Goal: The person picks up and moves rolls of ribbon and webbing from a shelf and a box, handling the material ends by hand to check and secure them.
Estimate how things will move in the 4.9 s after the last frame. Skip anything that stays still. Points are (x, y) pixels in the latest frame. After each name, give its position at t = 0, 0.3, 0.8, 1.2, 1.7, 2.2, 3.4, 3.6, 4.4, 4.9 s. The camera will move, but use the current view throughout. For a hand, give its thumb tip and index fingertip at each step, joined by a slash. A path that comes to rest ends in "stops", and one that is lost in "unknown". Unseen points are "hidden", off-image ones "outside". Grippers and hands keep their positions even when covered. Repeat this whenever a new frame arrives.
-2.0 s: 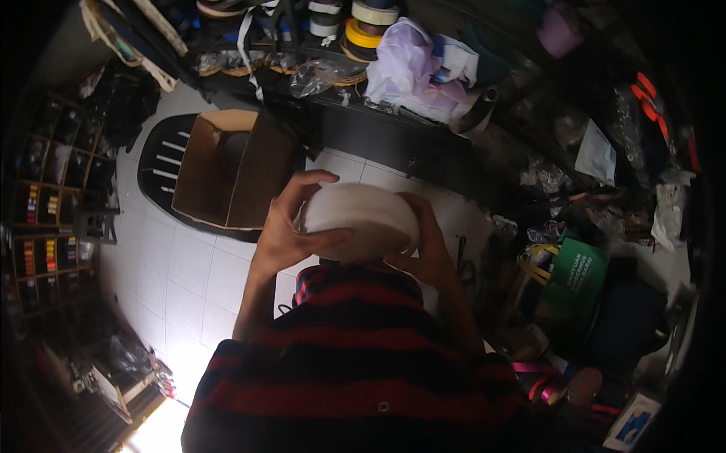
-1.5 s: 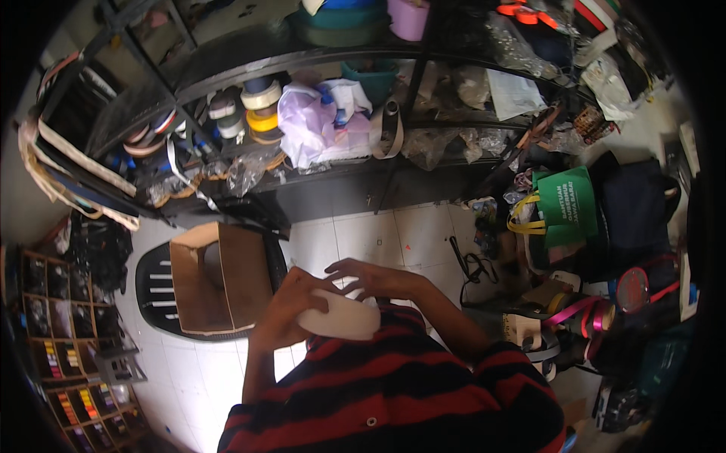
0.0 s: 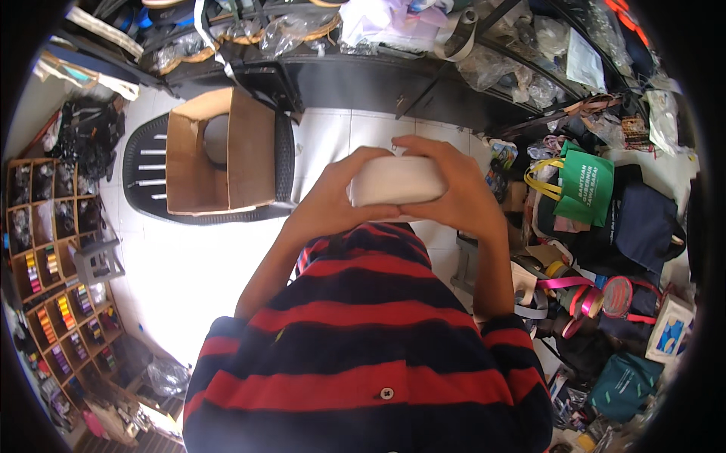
white webbing roll: (396, 181) (401, 147) (442, 130) (453, 140) (464, 128) (469, 131) (473, 95) (468, 75) (444, 136) (466, 142)
left hand: (391, 213)/(387, 156) (382, 157)/(358, 117) (401, 161)/(397, 117) (441, 150)/(448, 106) (447, 154)/(438, 103) (460, 149)/(472, 111) (468, 89)/(439, 65) (466, 75)/(440, 64) (430, 154)/(447, 118) (451, 155)/(485, 123)
right hand: (404, 207)/(401, 138) (421, 174)/(431, 126) (450, 155)/(462, 112) (461, 142)/(465, 112) (481, 154)/(492, 102) (473, 168)/(473, 117) (492, 104)/(501, 68) (432, 146)/(497, 73) (469, 158)/(459, 120) (482, 167)/(478, 112)

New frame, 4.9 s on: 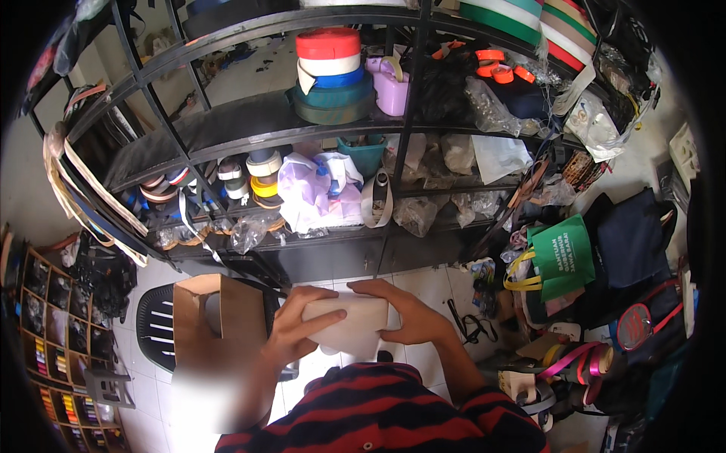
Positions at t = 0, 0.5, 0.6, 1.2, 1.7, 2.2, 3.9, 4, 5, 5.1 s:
white webbing roll: (346, 322) (371, 276) (359, 285) (338, 304) (338, 293) (355, 282) (413, 228) (414, 230) (348, 238) (336, 237)
left hand: (336, 334)/(342, 309) (328, 342)/(298, 276) (349, 326)/(312, 267) (337, 322)/(323, 282) (322, 276)/(312, 254) (342, 264)/(332, 258) (355, 232)/(369, 214) (365, 232)/(372, 212) (321, 228)/(319, 219) (295, 234)/(302, 222)
right hand: (377, 331)/(356, 293) (380, 304)/(380, 268) (378, 309)/(373, 271) (345, 325)/(347, 286) (351, 290)/(357, 260) (362, 273)/(370, 247) (426, 236)/(441, 209) (425, 238)/(440, 210) (372, 239)/(389, 209) (364, 239)/(379, 212)

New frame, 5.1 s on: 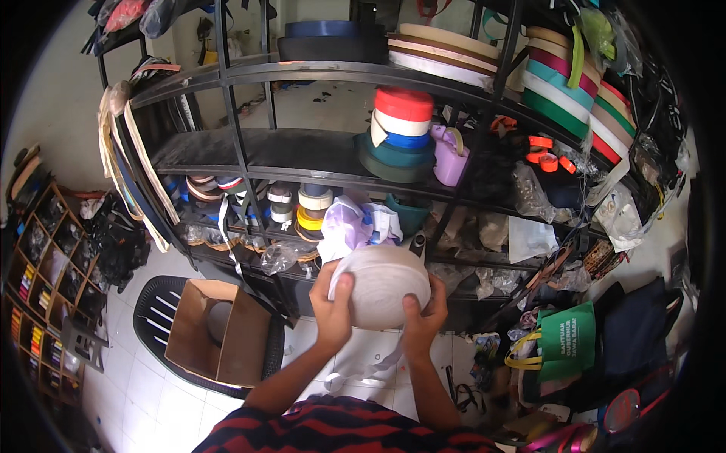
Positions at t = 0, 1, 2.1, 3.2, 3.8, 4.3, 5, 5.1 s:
white webbing roll: (381, 287) (339, 320) (302, 336) (317, 329) (294, 326) (286, 335) (365, 361) (377, 361)
left hand: (347, 276)/(353, 266) (311, 306)/(321, 295) (295, 329)/(296, 306) (284, 310)/(300, 299) (261, 301)/(280, 294) (251, 319)/(269, 312) (333, 346)/(341, 335) (342, 351)/(350, 338)
right hand: (405, 295)/(421, 273) (360, 324)/(382, 317) (309, 343)/(339, 323) (331, 328)/(357, 315) (301, 328)/(326, 314) (300, 339)/(325, 316) (379, 369)/(396, 342) (389, 366)/(407, 341)

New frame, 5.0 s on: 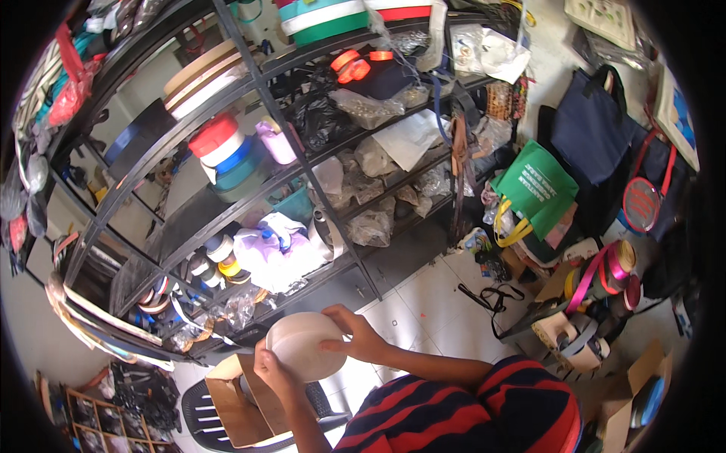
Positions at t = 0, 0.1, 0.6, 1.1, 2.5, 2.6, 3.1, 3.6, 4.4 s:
white webbing roll: (306, 347) (316, 340) (317, 311) (321, 283) (322, 262) (328, 262) (317, 266) (323, 273) (330, 294)
left hand: (266, 351)/(279, 338) (274, 350)/(288, 336) (279, 323)/(286, 311) (304, 267)/(290, 259) (273, 282)/(271, 261) (283, 277)/(278, 257) (286, 259)/(280, 247) (310, 272)/(289, 247) (291, 322)/(280, 291)
right hand: (320, 346)/(321, 315) (328, 338)/(332, 308) (333, 297)/(329, 277) (324, 270)/(330, 238) (335, 256)/(343, 222) (338, 258)/(347, 221) (340, 268)/(343, 232) (349, 266)/(353, 234) (359, 292)/(359, 257)

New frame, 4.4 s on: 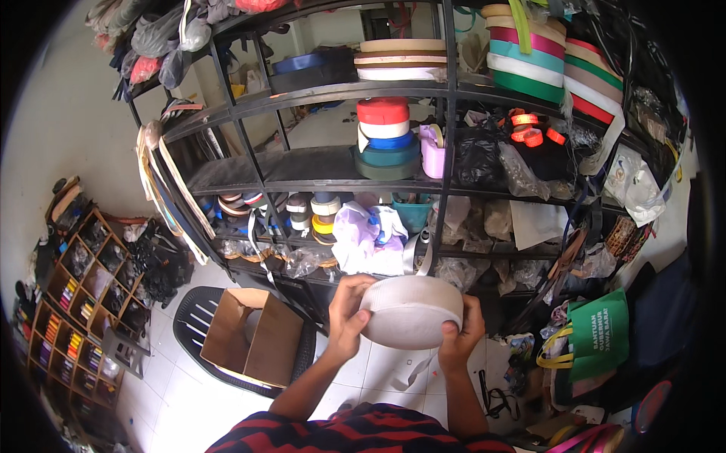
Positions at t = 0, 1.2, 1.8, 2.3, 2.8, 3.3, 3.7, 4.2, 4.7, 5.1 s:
white webbing roll: (412, 311) (397, 341) (338, 280) (298, 252) (282, 242) (312, 234) (354, 191) (392, 182) (378, 158) (342, 122)
left hand: (368, 313)/(373, 281) (394, 348)/(387, 319) (343, 286)/(341, 259) (287, 249)/(297, 242) (267, 239)/(282, 233) (314, 234)/(320, 220) (329, 182)/(340, 184) (371, 183)/(369, 166) (346, 167)/(345, 161) (310, 140)/(322, 125)
right hand: (434, 326)/(451, 297) (401, 355)/(425, 324) (364, 289)/(390, 268) (323, 258)/(348, 246) (298, 253)/(327, 234) (333, 246)/(349, 219) (375, 200)/(394, 181) (408, 178)/(411, 165) (384, 183)/(415, 152) (343, 156)/(376, 105)

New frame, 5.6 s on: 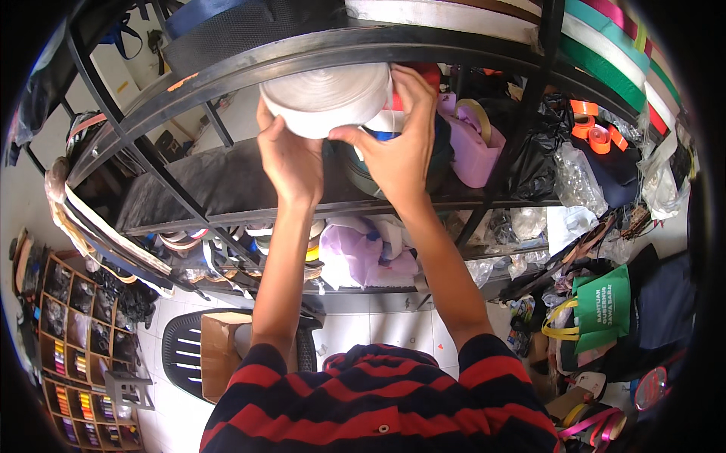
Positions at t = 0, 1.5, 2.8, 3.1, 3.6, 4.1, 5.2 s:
white webbing roll: (326, 97) (390, 71) (363, 60) (363, 60) hidden hidden hidden
dark grey webbing roll: (245, 344) (245, 344) (245, 344) (245, 344) (245, 344) (266, 342) (246, 382)
left hand: (270, 115)/(282, 82) (364, 66)/(338, 51) (241, 415)/(250, 413) (226, 423)/(233, 419) (257, 401)/(258, 401) (261, 400)/(262, 402) (245, 383)/(254, 390)
right hand: (329, 133)/(397, 72) (421, 75)/(445, 55) (271, 365)/(266, 363) (249, 382)/(247, 382) (246, 346)/(248, 348) (267, 329)/(276, 321) (259, 380)/(247, 380)

